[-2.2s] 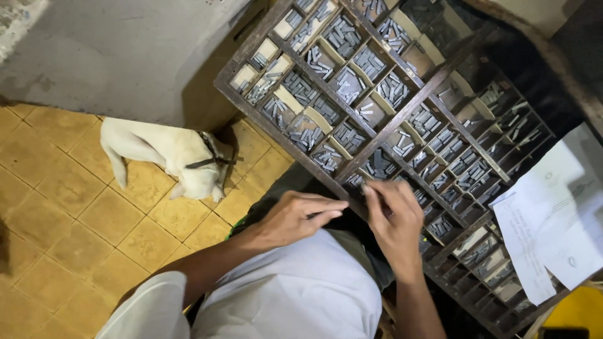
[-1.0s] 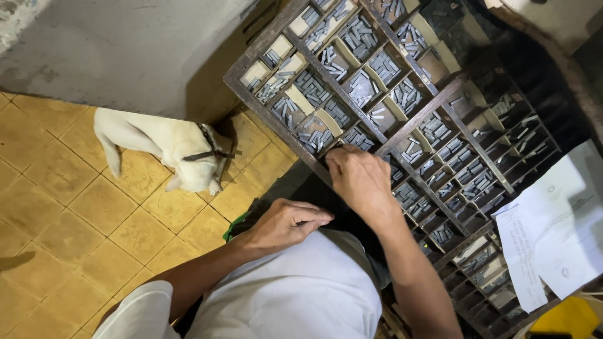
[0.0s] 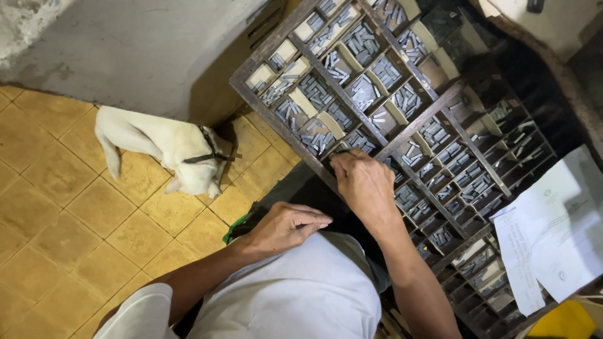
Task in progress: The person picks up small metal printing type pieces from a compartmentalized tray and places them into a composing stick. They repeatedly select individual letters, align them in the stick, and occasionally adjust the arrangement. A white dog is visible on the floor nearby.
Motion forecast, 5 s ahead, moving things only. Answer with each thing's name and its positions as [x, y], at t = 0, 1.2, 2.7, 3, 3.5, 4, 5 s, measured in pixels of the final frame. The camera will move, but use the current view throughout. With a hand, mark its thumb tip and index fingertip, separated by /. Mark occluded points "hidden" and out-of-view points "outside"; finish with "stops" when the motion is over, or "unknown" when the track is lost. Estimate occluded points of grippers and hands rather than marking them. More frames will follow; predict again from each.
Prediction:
wide row of assembled metal type: [304, 226] [338, 218] [395, 211] [393, 208] [390, 210] [386, 211] [333, 217]
left hand: [323, 223]/[332, 220] [344, 218]/[357, 209] [391, 213]/[418, 199] [393, 211]/[412, 200] [389, 212]/[409, 202] [383, 213]/[403, 205] [353, 225]/[359, 215]
right hand: [332, 166]/[333, 168] [393, 189]/[390, 187] [411, 201]/[411, 202] [434, 202]/[436, 193] [429, 203]/[427, 193] [426, 205]/[423, 194] [387, 192]/[391, 186]

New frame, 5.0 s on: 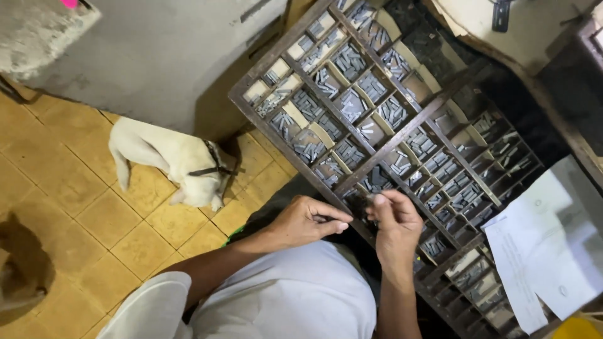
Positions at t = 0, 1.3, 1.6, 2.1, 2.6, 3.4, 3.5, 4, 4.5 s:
wide row of assembled metal type: [325, 219] [373, 217] [373, 219] [378, 220] [398, 225] [528, 195] outside outside outside
left hand: [344, 227]/[350, 218] [375, 221]/[396, 205] [375, 222]/[397, 206] [366, 221]/[393, 206] [369, 219]/[414, 207] [400, 197]/[429, 159] [383, 184]/[406, 155] [368, 179]/[387, 155] [368, 177]/[385, 153]
right hand: [378, 196]/[382, 191] [381, 227]/[382, 221] [382, 228]/[383, 223] [370, 224]/[387, 215] [404, 230]/[418, 222] [532, 206]/[544, 199] outside outside outside

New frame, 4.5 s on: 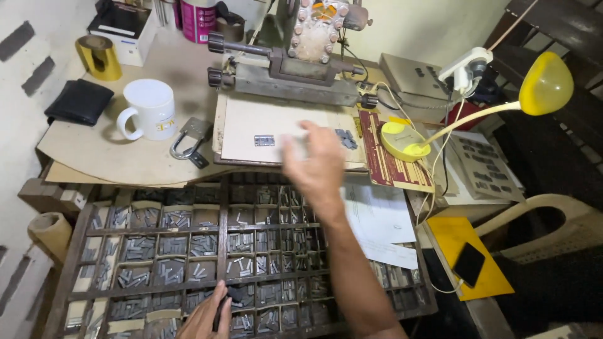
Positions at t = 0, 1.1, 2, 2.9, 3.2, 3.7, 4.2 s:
left hand: [231, 305]/[224, 278] [230, 308]/[224, 286] [210, 328]/[212, 321] [187, 316]/[186, 304] [156, 309]/[155, 292] [154, 309]/[156, 293] [153, 313]/[158, 298]
right hand: [284, 138]/[298, 125] [276, 137]/[269, 140] [244, 325]/[247, 317] [192, 310]/[192, 314] [145, 224]/[144, 218] [145, 210]/[141, 209] [153, 218]/[154, 225]

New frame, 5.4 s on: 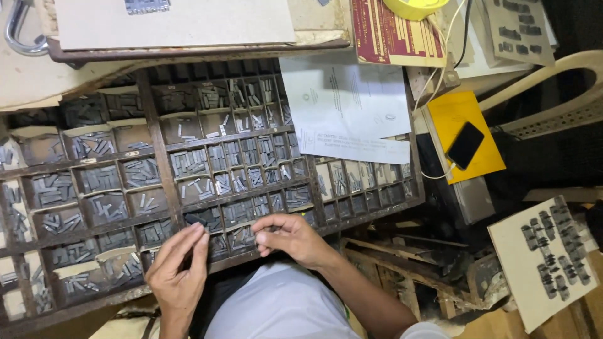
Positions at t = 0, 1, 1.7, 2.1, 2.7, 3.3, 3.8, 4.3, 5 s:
short row of metal type: hidden [237, 235] [257, 247] [227, 244] [232, 253] [167, 295] outside outside [62, 335]
left hand: [208, 239]/[200, 228] [239, 236]/[234, 225] [247, 252]/[244, 239] [228, 242]/[231, 237] [234, 256]/[235, 249] [178, 295]/[159, 284] outside outside [68, 328]/[46, 328]
right hand: [260, 240]/[252, 231] [281, 222]/[281, 202] [266, 244]/[256, 224] [296, 224]/[273, 198] [272, 243]/[263, 205] [207, 242]/[198, 227] [13, 301]/[18, 270] [53, 276]/[49, 271] [121, 259]/[124, 258]

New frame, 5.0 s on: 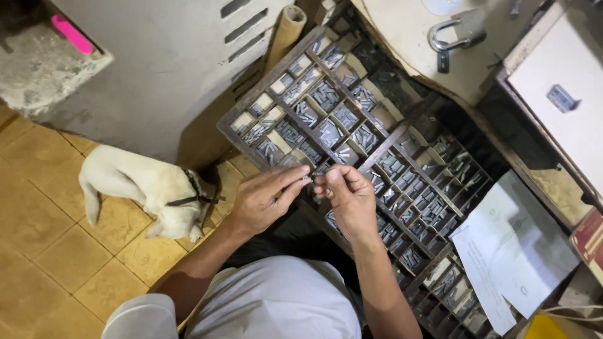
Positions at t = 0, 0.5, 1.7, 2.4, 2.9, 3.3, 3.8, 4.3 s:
short row of metal type: [306, 178] [307, 204] [360, 197] [360, 204] [363, 210] [361, 212] [318, 169] [306, 154]
left hand: [307, 178]/[312, 167] [305, 206]/[314, 199] [360, 198]/[367, 190] [359, 205]/[367, 189] [362, 211]/[372, 197] [356, 210]/[369, 196] [323, 173]/[326, 155] [314, 153]/[320, 147]
right hand: [332, 171]/[328, 171] [321, 204]/[314, 205] [448, 190]/[447, 193] [450, 205]/[450, 204] [393, 228]/[391, 222] [362, 218]/[364, 209] [361, 151]/[357, 154] [343, 98]/[341, 97]

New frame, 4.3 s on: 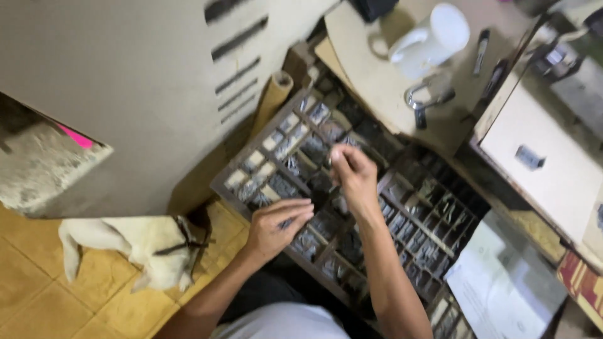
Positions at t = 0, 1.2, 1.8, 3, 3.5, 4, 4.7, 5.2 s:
short row of metal type: [303, 213] [302, 199] [317, 209] [311, 207] [309, 206] [311, 215] [312, 212] [323, 228]
left hand: [311, 211]/[316, 206] [301, 203]/[305, 195] [315, 212]/[322, 201] [309, 211]/[315, 203] [311, 208]/[315, 193] [314, 214]/[316, 201] [313, 213]/[314, 200] [322, 231]/[328, 224]
right hand: [334, 153]/[332, 151] [332, 124]/[333, 119] [360, 192]/[362, 192] [343, 140]/[342, 134] [342, 132]/[340, 134] [344, 134]/[341, 137] [347, 162]/[344, 162] [383, 256]/[386, 243]

